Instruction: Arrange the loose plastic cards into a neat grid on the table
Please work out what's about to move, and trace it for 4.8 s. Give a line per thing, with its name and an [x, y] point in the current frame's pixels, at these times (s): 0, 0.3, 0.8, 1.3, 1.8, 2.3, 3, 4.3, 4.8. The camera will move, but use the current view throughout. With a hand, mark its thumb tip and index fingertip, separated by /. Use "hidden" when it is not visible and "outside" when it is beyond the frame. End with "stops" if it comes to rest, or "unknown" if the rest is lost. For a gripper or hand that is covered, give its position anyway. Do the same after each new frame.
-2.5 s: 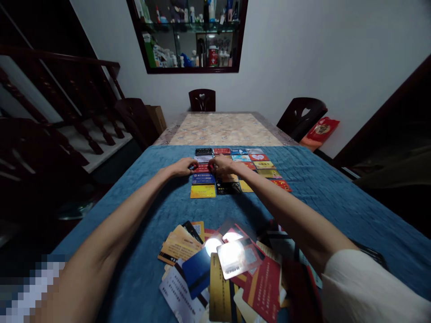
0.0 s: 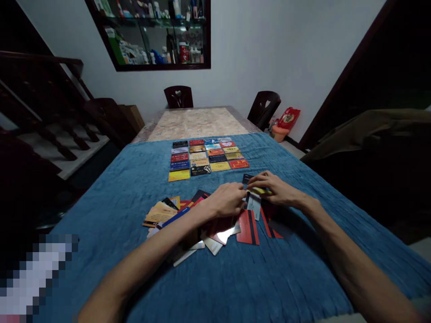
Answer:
silver card with dark text: [254, 205] [254, 206] [248, 196] [245, 192] [242, 187] [242, 181] [240, 178] [234, 181] [232, 179]
left hand: [244, 203]/[243, 204] [245, 204]/[242, 207] [246, 201]/[239, 199] [240, 199]/[235, 198] [227, 186]/[231, 192] [228, 187]/[232, 191] [236, 180]/[241, 180] [222, 180]/[227, 180] [221, 177]/[226, 176]
right hand: [257, 195]/[245, 192] [260, 203]/[243, 199] [252, 199]/[244, 189] [249, 195]/[245, 189] [252, 187]/[248, 186] [252, 178]/[250, 178] [241, 177]/[238, 176] [242, 186]/[236, 176] [241, 184]/[237, 172]

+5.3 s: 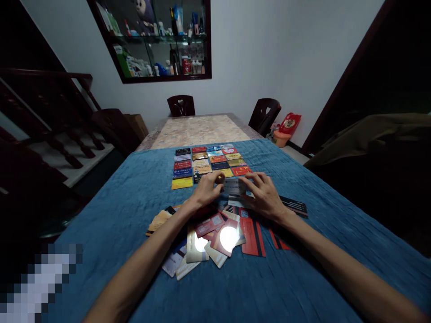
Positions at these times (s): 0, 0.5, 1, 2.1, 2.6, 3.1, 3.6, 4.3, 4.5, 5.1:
silver card with dark text: [232, 187] [221, 184] [203, 175] [180, 157] stops
left hand: [221, 185]/[226, 181] [212, 193]/[218, 180] [196, 185]/[201, 173] [177, 163]/[177, 160] stops
right hand: [244, 191]/[238, 179] [231, 192]/[226, 178] [213, 184]/[210, 171] [191, 158]/[189, 158] [191, 159]/[189, 158] [191, 161]/[190, 160] [191, 160]/[189, 160] [189, 160]/[188, 160] [189, 160]/[188, 160] [198, 154]/[198, 155]

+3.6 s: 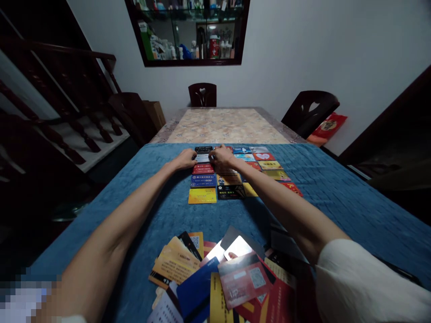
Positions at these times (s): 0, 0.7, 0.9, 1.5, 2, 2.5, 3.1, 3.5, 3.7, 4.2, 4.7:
silver card with black stripe: [288, 243] [288, 243] [288, 243] [288, 243] [288, 243] [288, 243] [288, 243] [298, 244] [296, 243] [305, 250] [301, 247]
left hand: [196, 162]/[197, 161] [195, 162]/[197, 160] [194, 162]/[197, 160] [195, 160]/[198, 159] [200, 163]/[203, 166] [220, 181]/[225, 182] [269, 223]/[273, 224] [292, 256]/[285, 248] [293, 254]/[284, 245] [302, 254]/[291, 247] [286, 249]/[287, 250]
right hand: [212, 161]/[210, 159] [210, 160]/[209, 160] [211, 160]/[209, 159] [224, 156]/[223, 156] [252, 163]/[250, 166] [293, 192]/[288, 195] [318, 230]/[312, 228] [308, 263]/[294, 237] [311, 259]/[294, 237] [310, 260]/[297, 241] [308, 263]/[296, 244]

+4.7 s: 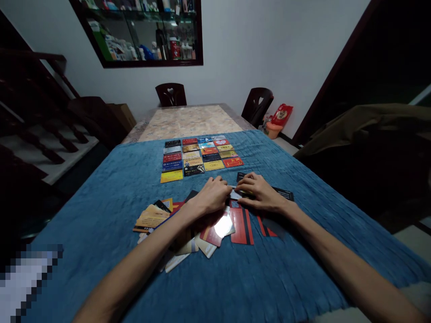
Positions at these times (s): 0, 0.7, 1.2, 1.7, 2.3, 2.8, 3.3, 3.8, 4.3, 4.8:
silver card with black stripe: [235, 194] [234, 185] [236, 185] [233, 182] [232, 188] [229, 184] [228, 183] [224, 178] [212, 172] [195, 167]
left hand: [226, 197]/[228, 198] [222, 183]/[228, 185] [225, 185]/[231, 186] [223, 185]/[226, 185] [221, 184]/[226, 186] [217, 181]/[224, 182] [215, 180]/[224, 179] [211, 183]/[218, 172] [200, 178]/[205, 166] [185, 171]/[188, 159]
right hand: [237, 201]/[233, 193] [239, 191]/[235, 185] [242, 187]/[237, 188] [245, 181]/[240, 182] [241, 184]/[234, 182] [235, 188]/[229, 177] [235, 186]/[231, 176] [233, 183]/[229, 170] [218, 176]/[212, 163] [202, 169]/[196, 158]

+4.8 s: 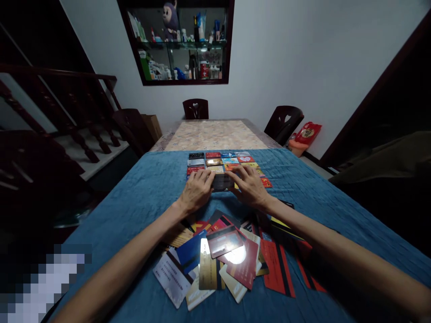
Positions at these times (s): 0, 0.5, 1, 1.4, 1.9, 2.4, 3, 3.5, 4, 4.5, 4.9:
silver card with black stripe: [222, 182] [201, 166] [196, 159] [195, 160] stops
left hand: [212, 186]/[216, 173] [194, 173]/[198, 163] [190, 164]/[193, 160] [189, 165]/[191, 163] [189, 166]/[192, 164] [189, 166]/[192, 164] [188, 167]/[192, 165] [189, 164]/[192, 164] [198, 169]/[200, 172] [212, 188]/[214, 192] [223, 217]/[224, 220]
right hand: [229, 185]/[224, 173] [212, 170]/[207, 160] [204, 162]/[201, 157] [204, 162]/[200, 161] [203, 164]/[201, 163] [203, 165]/[201, 163] [203, 164]/[201, 163] [206, 162]/[204, 163] [217, 167]/[215, 169] [230, 185]/[230, 188] [232, 224]/[229, 217]

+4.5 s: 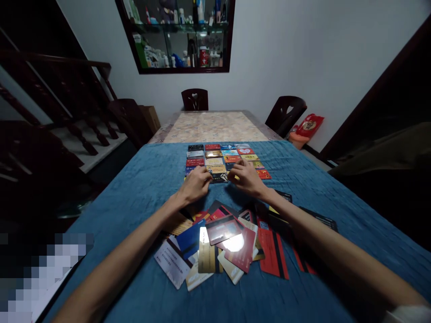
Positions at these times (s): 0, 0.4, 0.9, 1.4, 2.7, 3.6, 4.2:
glossy dark red VIP card: [223, 230] [223, 230] [226, 232] [227, 232] [228, 210] [242, 205] [233, 209]
left hand: [211, 179]/[213, 183] [221, 207]/[222, 210] [225, 224]/[223, 224] [227, 246]/[227, 228] [213, 212]/[222, 213] [219, 210]/[226, 210] [227, 212]/[232, 212]
right hand: [229, 176]/[229, 180] [230, 213]/[228, 207] [230, 237]/[225, 225] [234, 240]/[230, 229] [241, 214]/[234, 203] [250, 198]/[244, 196] [238, 208]/[232, 207]

